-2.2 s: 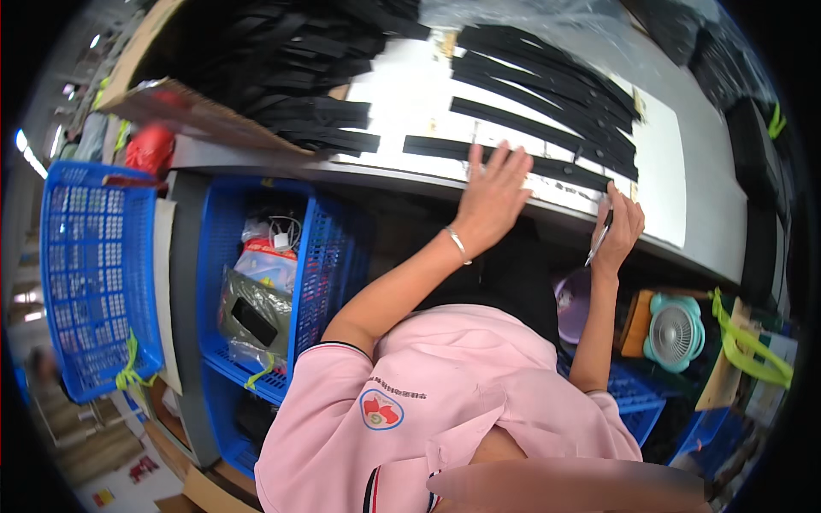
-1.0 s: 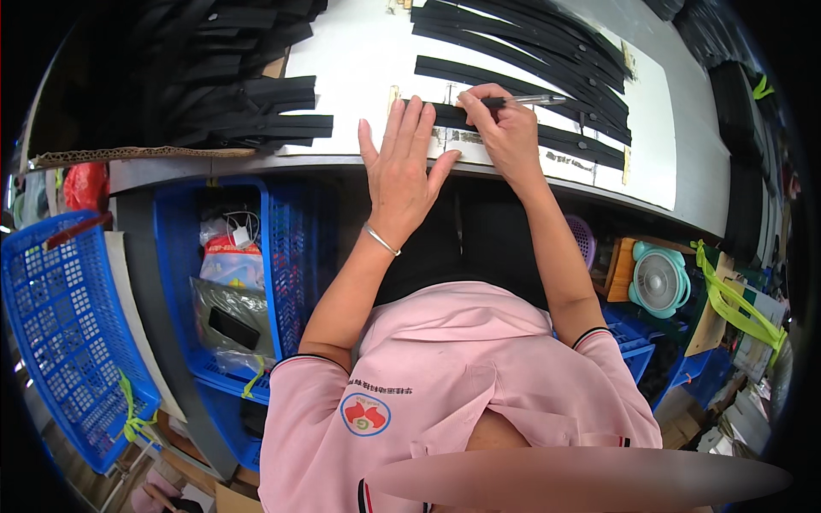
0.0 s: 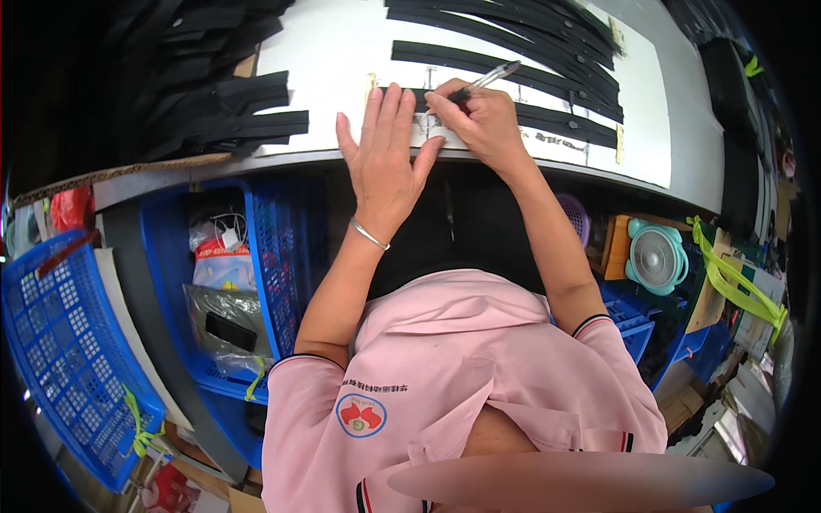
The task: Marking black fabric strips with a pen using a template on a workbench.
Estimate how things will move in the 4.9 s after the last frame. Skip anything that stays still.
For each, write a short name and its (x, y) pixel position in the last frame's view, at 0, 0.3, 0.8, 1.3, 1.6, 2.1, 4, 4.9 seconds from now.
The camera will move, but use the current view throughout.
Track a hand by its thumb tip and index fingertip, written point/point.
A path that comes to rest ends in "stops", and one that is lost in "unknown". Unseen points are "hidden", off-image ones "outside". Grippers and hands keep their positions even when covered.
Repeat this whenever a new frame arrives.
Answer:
pen with black grip and clear barrel: (477, 85) (571, 102) (568, 101) (567, 103) (558, 99) (585, 188) (615, 133) (634, 146)
black zipper strip: (500, 113) (500, 113) (500, 113) (500, 113) (500, 113) (500, 113) (500, 113) (505, 29)
black zipper strip: (511, 71) (511, 71) (511, 71) (511, 71) (511, 71) (511, 71) (511, 71) (512, 19)
left hand: (436, 140)/(410, 95) (433, 142)/(406, 97) (437, 140)/(410, 91) (503, 123)/(504, 114) (505, 124)/(505, 114) (494, 122)/(496, 116) (567, 136)/(571, 128) (556, 67)/(566, 40)
right hand: (432, 100)/(438, 108) (514, 91)/(509, 95) (525, 92)/(524, 100) (527, 98)/(524, 107) (519, 104)/(520, 115) (586, 144)/(603, 127) (583, 126)/(580, 132) (603, 127)/(593, 130)

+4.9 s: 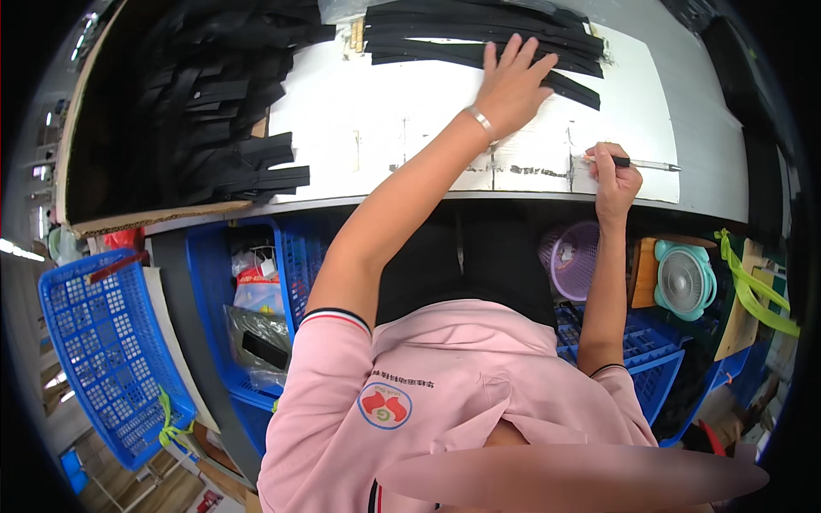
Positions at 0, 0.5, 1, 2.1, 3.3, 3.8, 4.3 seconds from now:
pen with black grip and clear barrel: (635, 163) (618, 156) (611, 153) (601, 220) (466, 121) (466, 124) (500, 127)
black zipper strip: hidden hidden (257, 160) (486, 143) stops
left hand: (547, 90)/(553, 59) (283, 188)/(287, 155) (355, 137)/(360, 121) (462, 192)/(440, 142) (434, 183)/(405, 144) stops
right hand: (600, 147)/(590, 152) (582, 141)/(578, 144) (583, 132)/(578, 137) (594, 182)/(601, 163) (422, 131)/(430, 140) (422, 141)/(430, 148) (451, 138)/(452, 142)

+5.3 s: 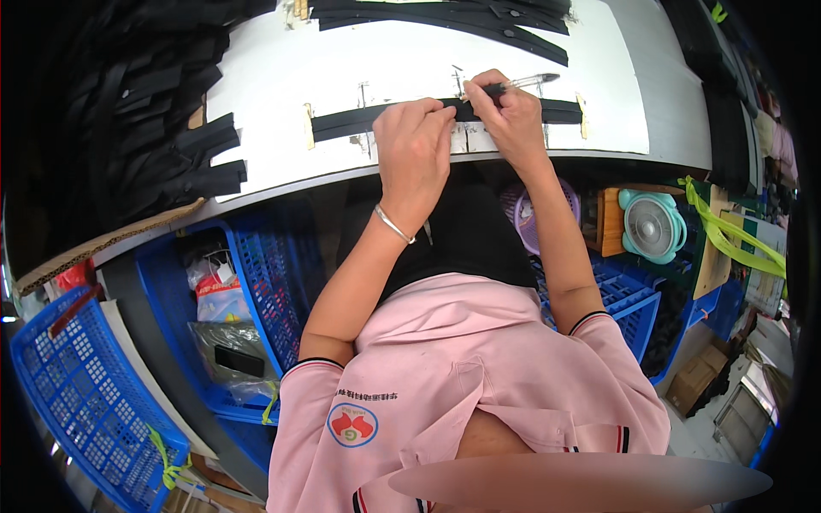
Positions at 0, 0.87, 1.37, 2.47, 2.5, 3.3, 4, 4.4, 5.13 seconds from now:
pen with black grip and clear barrel: (513, 85) (600, 98) (584, 95) (604, 116) (606, 115) (553, 123) (553, 121) (505, 155) (537, 173)
black zipper strip: (449, 110) (449, 110) (449, 110) (451, 109) (449, 105) (444, 60) (445, 48) stops
black zipper strip: hidden hidden hidden hidden hidden (152, 157) (362, 106) (382, 103) (439, 106)
left hand: (451, 126)/(451, 110) (445, 123)/(446, 117) (529, 116)/(530, 107) (514, 139)/(515, 110) (511, 136)/(510, 107) (223, 138)/(221, 121) (479, 131)/(489, 113) (400, 117)/(390, 93) (451, 102)/(449, 82)
right hand: (466, 90)/(470, 94) (553, 89)/(543, 94) (549, 87)/(543, 96) (570, 103)/(562, 109) (573, 103)/(565, 107) (532, 89)/(534, 70) (537, 86)/(544, 63) (483, 114)/(482, 100) (525, 132)/(538, 112)

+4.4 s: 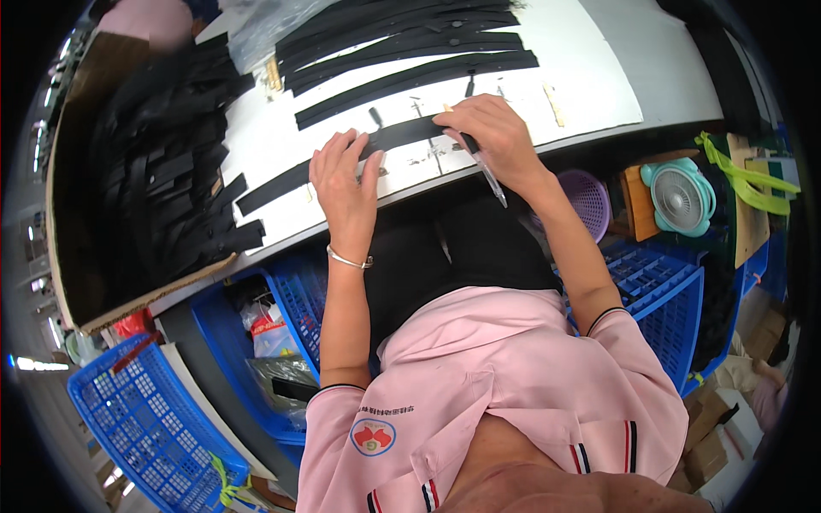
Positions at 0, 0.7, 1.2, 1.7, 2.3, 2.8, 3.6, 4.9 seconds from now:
pen with black grip and clear barrel: (482, 167) (522, 175) (554, 168) (557, 156) (396, 125) (396, 125) (486, 97) (475, 106)
black zipper strip: (353, 151) (404, 140) (418, 136) stops
left hand: (378, 156)/(365, 138) (421, 130)/(415, 112) (404, 172)/(388, 143) (373, 190)/(345, 164) (377, 187)/(349, 163) unknown
right hand: (452, 133)/(445, 121) (502, 137)/(505, 114) (536, 127)/(536, 111) (522, 115)/(519, 93) (355, 144)/(360, 142) (356, 147)/(366, 147) (435, 106)/(441, 110) (434, 123)/(441, 130)

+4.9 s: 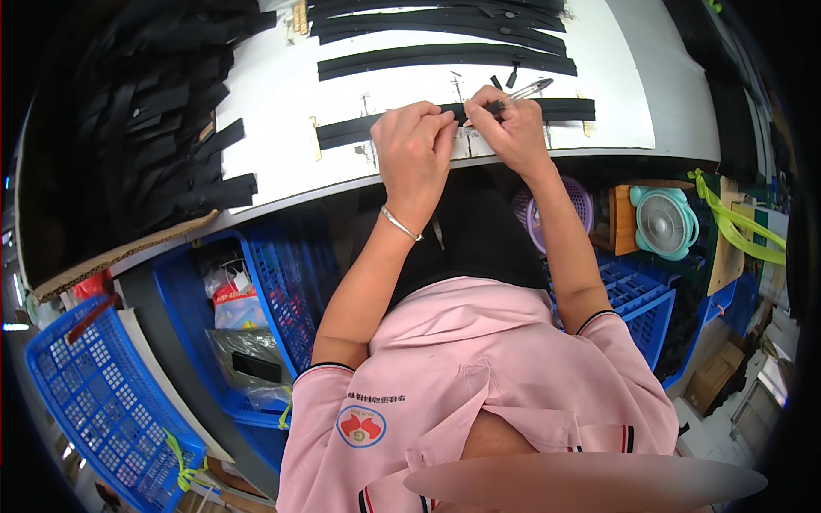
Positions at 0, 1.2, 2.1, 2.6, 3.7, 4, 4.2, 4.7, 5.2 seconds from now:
pen with black grip and clear barrel: (513, 97) (579, 102) (576, 98) (613, 114) (571, 99) (576, 99) (574, 100) (526, 195) (554, 197)
black zipper strip: (452, 114) (452, 114) (452, 114) (452, 63) (442, 69) stops
black zipper strip: hidden hidden hidden hidden hidden (174, 184) (202, 164) (406, 131) (428, 132)
left hand: (452, 127)/(448, 120) (521, 119)/(523, 110) (518, 120)/(519, 107) (495, 104)/(485, 71) (219, 221)/(220, 196) (222, 165)/(219, 150) (271, 127)/(271, 111) (501, 129)/(511, 89) (437, 155)/(434, 120)
right hand: (468, 105)/(472, 113) (540, 98)/(543, 110) (542, 105)/(541, 111) (574, 101)/(568, 104) (537, 93)/(534, 97) (544, 93)/(541, 99) (544, 93)/(540, 98) (517, 146)/(523, 127) (542, 149)/(553, 122)

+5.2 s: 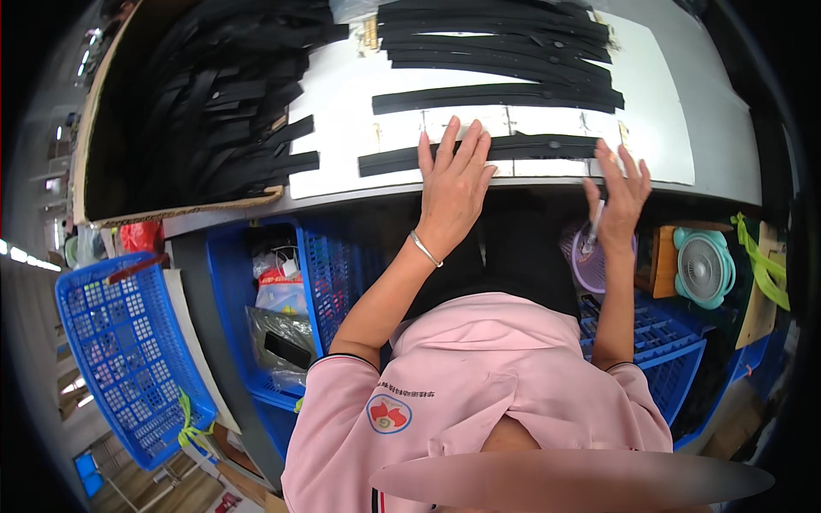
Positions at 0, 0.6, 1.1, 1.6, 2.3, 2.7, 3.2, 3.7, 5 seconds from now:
pen with black grip and clear barrel: (594, 224) (622, 211) (491, 120) (478, 118) (475, 120) (567, 121) (559, 120) (559, 123) (650, 188)
black zipper strip: (482, 149) (507, 140) stops
left hand: (488, 171)/(487, 138) (437, 176)/(416, 140) (441, 173)/(421, 137) (445, 173)/(420, 140) (442, 174)/(420, 140) (440, 174)/(418, 140) (490, 170)/(483, 135) (502, 154)/(502, 144) (494, 152)/(495, 144)
right hand: (587, 177)/(598, 150) (614, 171)/(621, 150) (455, 127)/(449, 123) (436, 129)/(449, 139) (441, 143)/(448, 149) (526, 121)/(526, 128) (518, 121)/(522, 127) (520, 129)/(521, 135) (618, 143)/(621, 129)

